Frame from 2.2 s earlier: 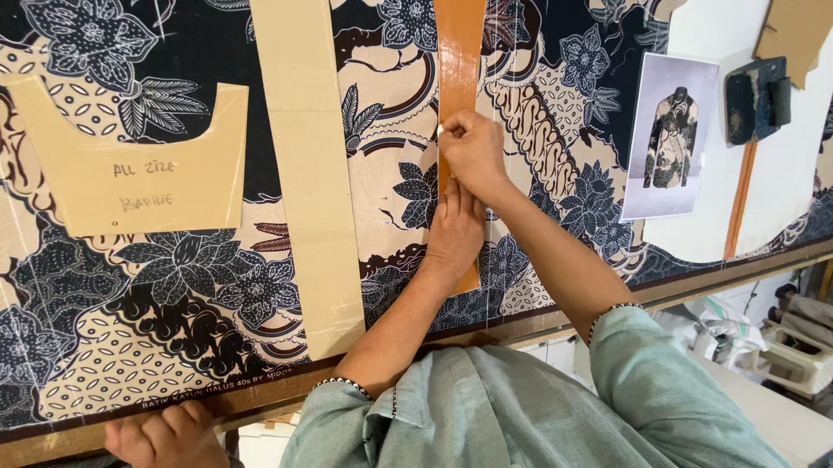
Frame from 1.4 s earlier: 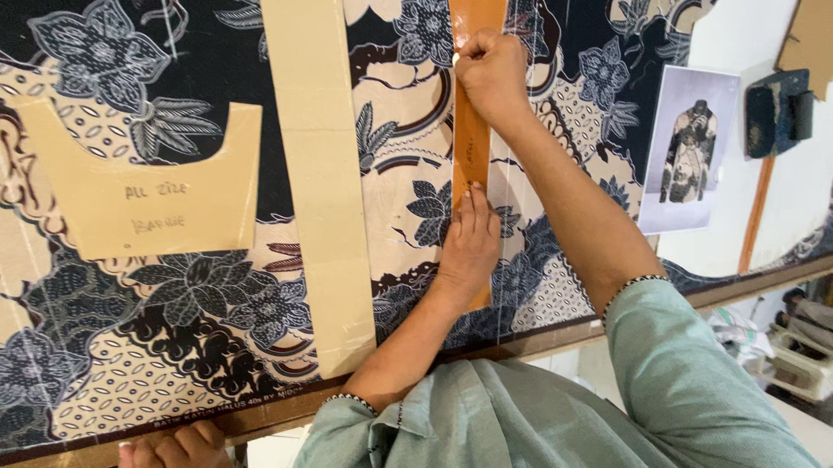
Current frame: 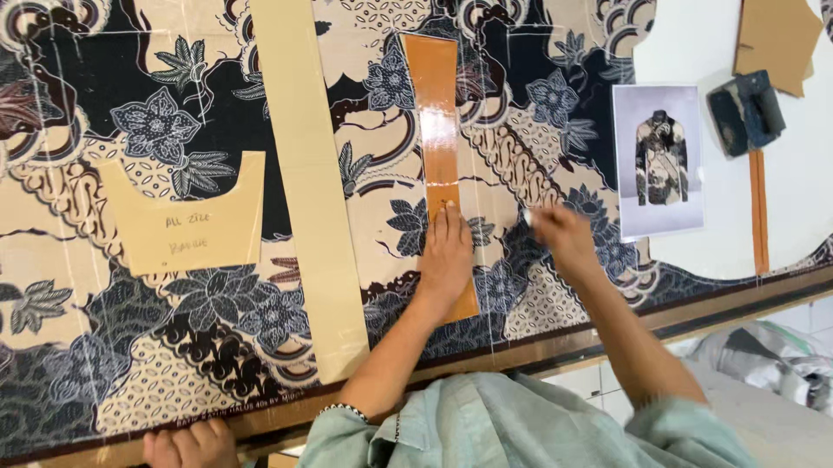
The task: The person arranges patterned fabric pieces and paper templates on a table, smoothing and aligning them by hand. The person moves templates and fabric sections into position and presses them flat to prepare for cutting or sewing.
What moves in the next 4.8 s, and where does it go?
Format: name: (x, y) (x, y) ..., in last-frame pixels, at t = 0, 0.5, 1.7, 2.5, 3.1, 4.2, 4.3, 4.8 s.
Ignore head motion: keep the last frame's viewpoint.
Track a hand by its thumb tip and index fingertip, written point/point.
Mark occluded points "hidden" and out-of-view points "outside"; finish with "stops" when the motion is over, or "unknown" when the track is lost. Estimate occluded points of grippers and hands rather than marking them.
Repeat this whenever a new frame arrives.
orange collar template: (441, 175) (461, 208) (534, 231) stops
white tailor's chalk: (527, 216) (565, 311) (678, 185) (678, 185) (678, 185) hidden hidden (668, 213)
laminated shirt photo: (659, 161) (659, 161) (659, 161) (666, 164) (625, 189) outside stops
dark blue weight with handle: (745, 113) (745, 113) (745, 113) (781, 145) outside outside stops
stack of brown cardboard templates: (777, 39) (777, 39) (777, 39) (777, 39) (777, 39) (778, 54) (799, 65) (762, 51)
left hand: (462, 244)/(458, 217) (467, 266)/(468, 238) (592, 243)/(578, 222) (595, 218)/(581, 214) (556, 248)/(546, 245) (669, 220)/(675, 203) (667, 220)/(673, 201) (664, 218)/(658, 211)
right hand: (532, 218)/(530, 214) (569, 310)/(568, 308) (729, 180)/(726, 185) (746, 140)/(749, 142) (811, 180)/(820, 189) (742, 80)/(751, 81) (767, 81)/(779, 82) (744, 64)/(751, 64)

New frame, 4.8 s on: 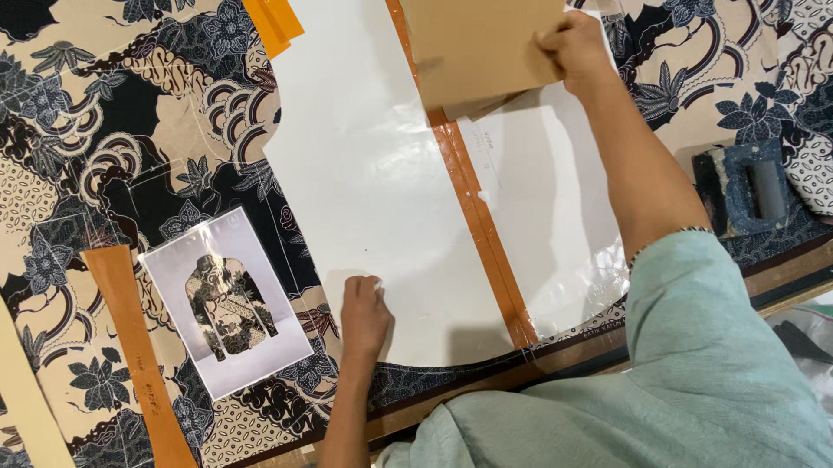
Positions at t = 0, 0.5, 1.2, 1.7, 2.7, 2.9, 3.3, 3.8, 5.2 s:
white tailor's chalk: (379, 286) (261, 300) hidden hidden hidden hidden hidden hidden hidden
large white shirt template with orange tape: (452, 149) (452, 149) (455, 158) (429, 168) (477, 161) (540, 119) (557, 120) (489, 149) (436, 174)
stack of brown cardboard templates: (484, 39) (455, 46) (602, 121) (562, 163) (548, 149) (556, 151) (570, 156) (591, 163) (548, 129)
left hand: (376, 292)/(376, 284) (259, 300)/(249, 291) (368, 298)/(320, 283) (320, 296)/(299, 284) (494, 294)/(486, 237) (659, 243)/(639, 192) (514, 199)/(484, 170) (466, 192)/(458, 186) (490, 351)/(476, 292)
right hand: (541, 37)/(552, 32) (503, 60)/(515, 48) (645, 157)/(644, 149) (605, 189)/(605, 181) (492, 197)/(500, 198) (609, 169)/(607, 171) (668, 184)/(661, 181) (531, 252)/(521, 233) (583, 195)/(578, 198)

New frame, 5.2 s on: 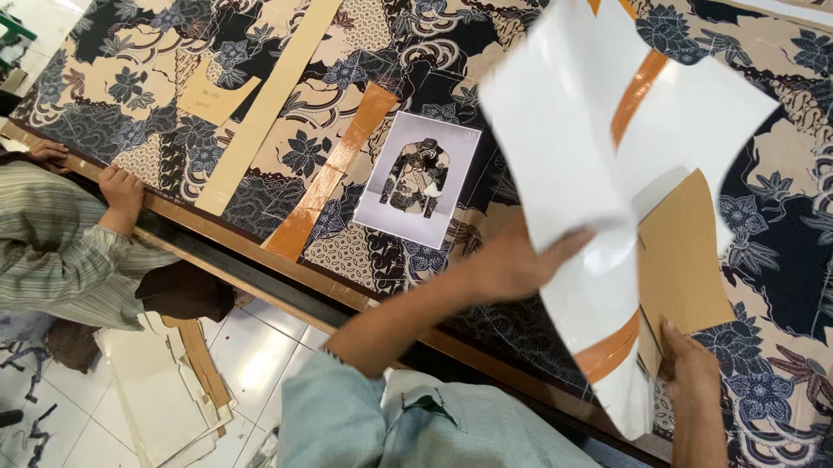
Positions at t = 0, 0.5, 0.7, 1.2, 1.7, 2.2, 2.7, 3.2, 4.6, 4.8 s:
large white shirt template with orange tape: (618, 162) (589, 170) (629, 192) (710, 237) (671, 279) (665, 283) (650, 289) (646, 277) outside outside
stack of brown cardboard templates: (679, 266) (670, 276) (725, 313) outside outside outside (684, 339) hidden hidden hidden
left hand: (585, 238)/(596, 218) (488, 25)/outside unknown
right hand: (670, 326)/(661, 329) (623, 321)/(615, 310) (640, 343)/(641, 335) outside outside outside (687, 412)/(692, 406) (633, 384)/(629, 378) outside outside

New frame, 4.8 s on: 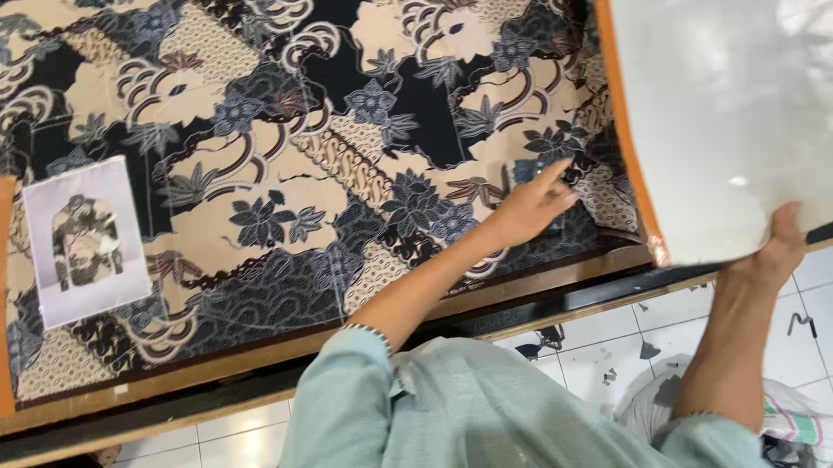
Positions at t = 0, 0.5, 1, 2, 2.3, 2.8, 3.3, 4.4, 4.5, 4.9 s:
large white shirt template with orange tape: (722, 104) (784, 122) hidden hidden hidden hidden hidden hidden hidden hidden
left hand: (567, 201)/(562, 162) (432, 278)/(428, 266) (437, 313)/(432, 299) outside outside outside outside outside outside outside
right hand: (791, 202)/(780, 174) outside unknown

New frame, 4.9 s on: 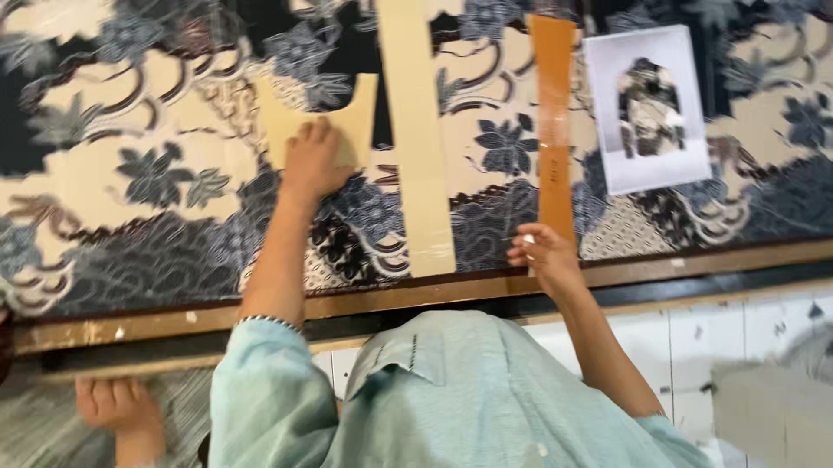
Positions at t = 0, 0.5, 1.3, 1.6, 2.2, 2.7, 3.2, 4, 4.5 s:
white tailor's chalk: (528, 241) (509, 238) (486, 261) hidden hidden hidden hidden (514, 192) (520, 200)
small cream yoke template: (316, 137) (317, 143) (332, 262) (334, 266) (334, 249) (339, 250) (334, 244) (325, 230) (326, 239)
left hand: (347, 172)/(333, 134) (353, 168)/(337, 120) (347, 242)/(360, 225) (341, 247)/(345, 221) (296, 278)/(280, 270) (330, 272)/(300, 256) (397, 249)/(385, 212) (384, 235)/(366, 194) (379, 228)/(367, 192)
right hand: (521, 242)/(520, 230) (505, 241)/(500, 234) (481, 260)/(477, 260) (455, 267)/(449, 266) (406, 265)/(392, 253) (450, 253)/(441, 242) (522, 215)/(513, 205) (524, 201)/(517, 189) (517, 205)/(522, 198)

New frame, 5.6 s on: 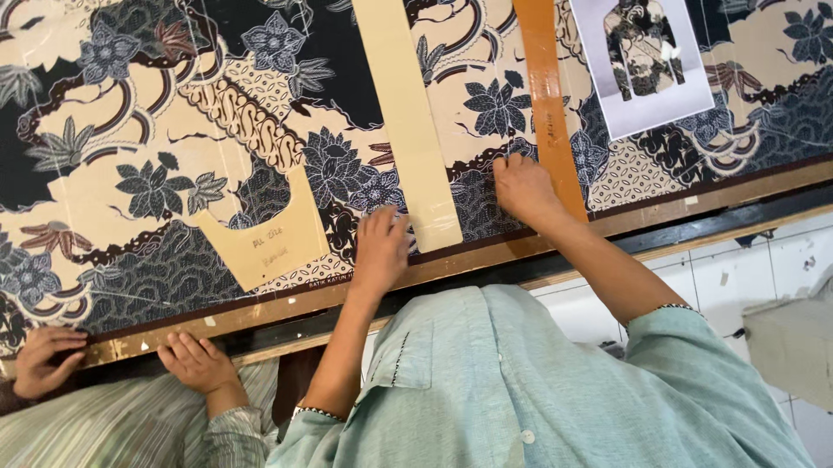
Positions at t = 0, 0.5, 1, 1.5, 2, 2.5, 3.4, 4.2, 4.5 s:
left hand: (404, 238)/(404, 217) (411, 245)/(411, 222) (423, 247)/(413, 221) (424, 243)/(417, 218) (419, 243)/(412, 219) (413, 244)/(405, 218) (410, 246)/(403, 221) stops
right hand: (506, 179)/(508, 171) (539, 163)/(534, 159) (561, 159)/(554, 150) (526, 179)/(511, 165) (472, 204)/(473, 194) (449, 212)/(452, 203) (446, 213)/(444, 207) (453, 214)/(449, 209) (453, 219)/(447, 213)

